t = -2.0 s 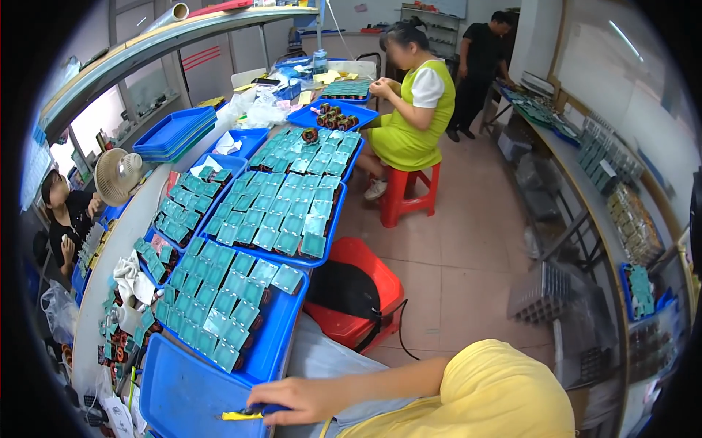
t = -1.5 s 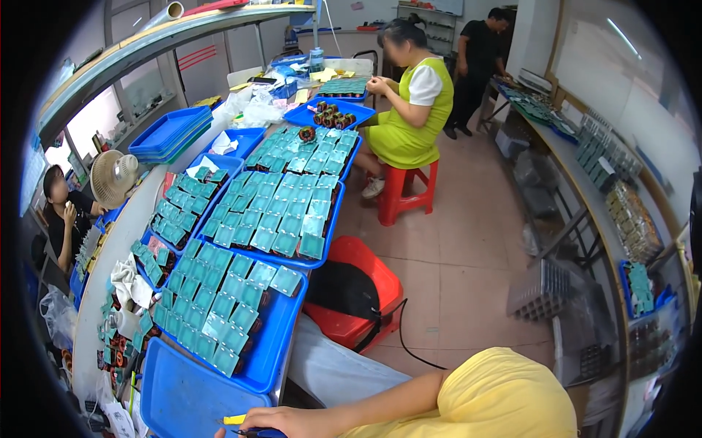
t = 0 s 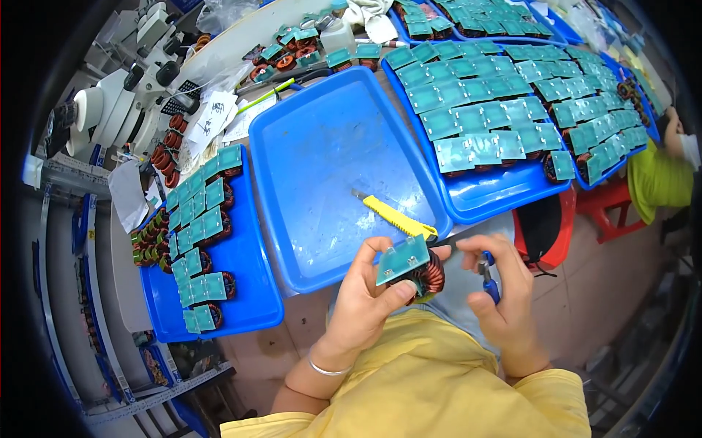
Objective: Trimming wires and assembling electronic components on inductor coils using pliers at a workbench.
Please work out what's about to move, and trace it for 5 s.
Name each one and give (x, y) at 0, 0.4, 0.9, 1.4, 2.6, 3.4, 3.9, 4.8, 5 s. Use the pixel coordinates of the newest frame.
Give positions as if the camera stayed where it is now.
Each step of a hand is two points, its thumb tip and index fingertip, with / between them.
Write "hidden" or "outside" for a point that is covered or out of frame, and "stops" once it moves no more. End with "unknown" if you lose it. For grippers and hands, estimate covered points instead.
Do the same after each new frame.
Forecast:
blue-handled cutting pliers: (488, 278) (475, 274) (482, 273) (481, 276) (487, 262) (465, 283) (455, 316) (455, 328) (456, 330)
copper coil on green board: (409, 266) (420, 277) (426, 293) (424, 293) (417, 309) (386, 280) (385, 304) (390, 318) (392, 320)
left hand: (413, 285)/(403, 244) (403, 290)/(414, 242) (405, 313)/(426, 258) (423, 321)/(422, 263) (403, 333)/(412, 272) (358, 276)/(388, 238) (425, 337)/(385, 268) (432, 355)/(387, 283) (430, 355)/(390, 284)
right hand: (449, 298)/(466, 249) (454, 300)/(476, 248) (460, 301)/(490, 252) (464, 303)/(491, 253) (438, 325)/(450, 275) (454, 309)/(458, 257) (441, 345)/(463, 289) (452, 347)/(463, 303) (454, 347)/(464, 305)

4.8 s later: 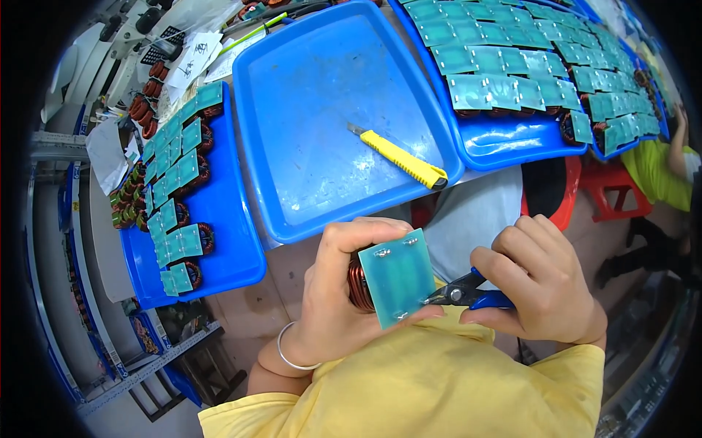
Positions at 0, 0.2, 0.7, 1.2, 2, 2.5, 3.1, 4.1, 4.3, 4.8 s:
blue-handled cutting pliers: (469, 293) (470, 295) (475, 269) (462, 303) (460, 308) (480, 272) (461, 286) (429, 253) (432, 242) (496, 251)
copper coil on green board: (394, 278) (396, 280) (409, 274) (418, 284) (419, 285) (421, 301) (423, 303) (405, 263) (403, 265) (461, 248)
left hand: (441, 325)/(392, 233) (437, 324)/(396, 235) (433, 306)/(410, 248) (438, 324)/(419, 248) (439, 328)/(421, 247) (435, 351)/(422, 260) (440, 348)/(432, 267) (417, 263)/(412, 258) (411, 264)/(411, 261) (421, 292)/(430, 242)
right hand: (463, 316)/(481, 263) (466, 315)/(482, 265) (464, 309)/(470, 273) (454, 333)/(467, 281) (454, 325)/(473, 289) (468, 295)/(488, 250) (452, 317)/(475, 260) (424, 256)/(435, 258) (427, 249)/(435, 262) (464, 280)/(477, 237)

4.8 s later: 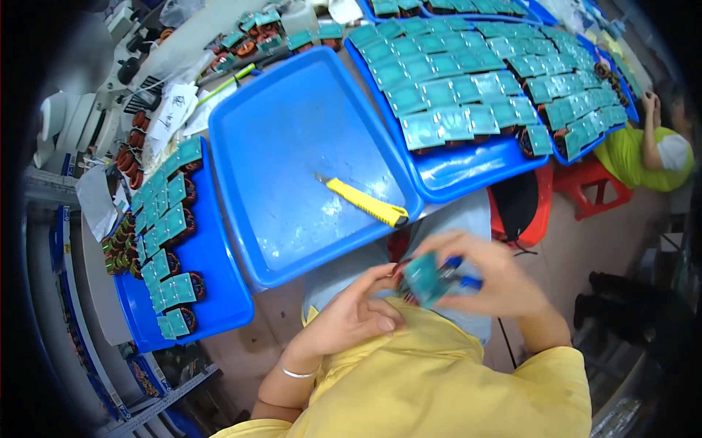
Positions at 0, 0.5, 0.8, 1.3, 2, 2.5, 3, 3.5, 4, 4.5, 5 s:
blue-handled cutting pliers: (461, 276) (532, 148) (532, 192) (428, 251) (462, 284) (422, 308) (428, 318) (430, 320) (400, 292) (414, 308) (419, 330)
copper coil on green board: (421, 279) (520, 143) stops
copper coil on green board: (183, 289) (183, 289) (207, 281) (358, 281) (351, 269) (342, 297) (353, 313) (360, 311) (370, 292) (376, 302) (378, 315)
left hand: (393, 321)/(401, 275) (204, 295)/(173, 274) (227, 300)/(198, 271) (368, 339)/(330, 229) (323, 291)/(335, 222) (394, 335)/(338, 242) (402, 338)/(354, 269) (406, 347)/(360, 273) (385, 288)/(379, 290) (396, 317)/(379, 277) (400, 341)/(379, 288)
right hand: (435, 305)/(440, 266) (536, 159)/(528, 124) (510, 190)/(508, 169) (398, 299)/(379, 251) (443, 312)/(430, 262) (413, 336)/(423, 283) (423, 342)/(435, 295) (421, 346)/(438, 298) (397, 290)/(414, 304) (411, 322)/(422, 298) (417, 348)/(430, 314)

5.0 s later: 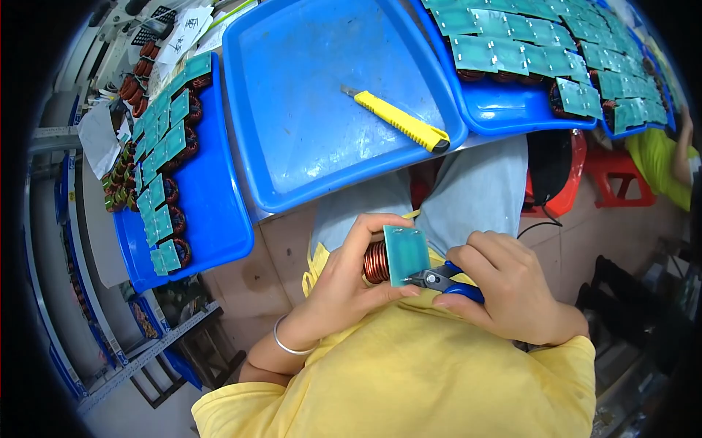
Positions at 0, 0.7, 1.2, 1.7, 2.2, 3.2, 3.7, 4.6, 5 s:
blue-handled cutting pliers: (444, 281) (425, 246) (437, 227) (449, 253) (443, 264) (476, 263) (553, 109) (454, 176) (462, 180)
copper coil on green board: (399, 256) (388, 237) (388, 236) (391, 271) (395, 283) (439, 256) (548, 99) (556, 98) (556, 98)
copper coil on green board: (180, 140) (180, 140) (180, 140) (180, 140) (180, 140) (180, 140) (180, 140) (377, 201) (385, 136)
left hand: (420, 292)/(404, 224) (408, 256)/(391, 222) (412, 266)/(400, 219) (417, 308)/(405, 236) (420, 330)/(411, 246) (446, 280)/(461, 247) (201, 161)/(172, 134) (373, 278)/(365, 169) (364, 168)/(344, 116)
right hand: (438, 304)/(460, 264) (422, 263)/(443, 245) (432, 238)/(445, 228) (441, 275)/(464, 236) (428, 288)/(457, 248) (455, 293)/(437, 233) (561, 127)/(555, 82) (440, 198)/(406, 167) (386, 190)/(425, 139)

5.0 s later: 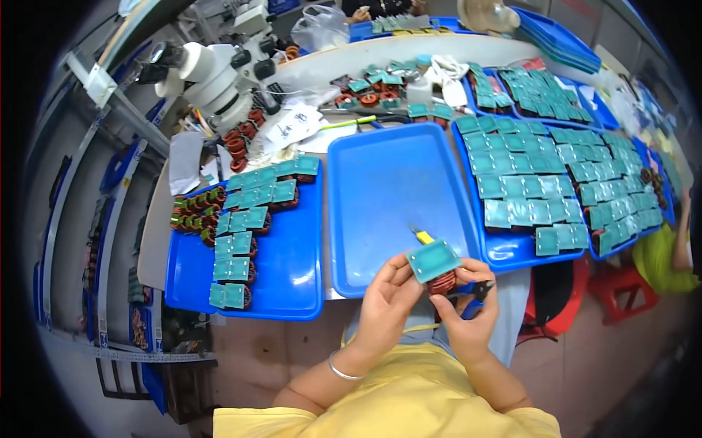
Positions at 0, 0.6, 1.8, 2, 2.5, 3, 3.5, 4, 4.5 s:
blue-handled cutting pliers: (477, 296) (468, 322) (460, 346) (442, 345) (500, 346) (481, 342) (481, 337) (482, 342) (482, 345)
copper coil on green board: (435, 265) (419, 303) (422, 334) (412, 338) (431, 355) (429, 351) (427, 364) (427, 370) (426, 372)
left hand: (426, 283)/(418, 250) (445, 324)/(424, 264) (434, 346)/(429, 323) (428, 342)/(421, 338) (453, 362)/(448, 316) (454, 372)/(443, 314) (450, 383)/(441, 320) (456, 382)/(447, 325) (455, 384)/(448, 329)
right hand: (434, 297)/(461, 271) (457, 341)/(470, 301) (454, 351)/(462, 350) (441, 346)/(447, 359) (465, 364)/(465, 347) (462, 357)/(472, 329) (467, 354)/(490, 324) (472, 357)/(495, 329) (469, 363)/(494, 331)

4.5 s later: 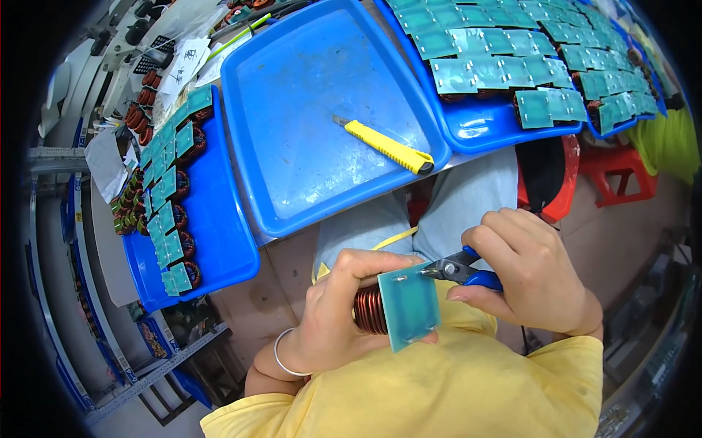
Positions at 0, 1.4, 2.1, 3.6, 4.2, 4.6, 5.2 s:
blue-handled cutting pliers: (464, 272) (424, 265) (426, 268) (450, 269) (472, 231) (532, 124) (546, 173)
copper coil on green board: (403, 306) (387, 281) (389, 284) (385, 277) (427, 222) (512, 115) (502, 110)
left hand: (435, 335)/(402, 262) (411, 316)/(394, 256) (411, 321)/(394, 261) (382, 306)/(403, 257) (382, 282)/(400, 237) (208, 213)/(190, 195) (191, 184)/(171, 170)
right hand: (451, 300)/(479, 248) (415, 284)/(441, 259) (415, 287)/(443, 261) (419, 307)/(410, 246) (440, 257)/(432, 188) (535, 140)/(526, 107) (534, 177)/(531, 141)

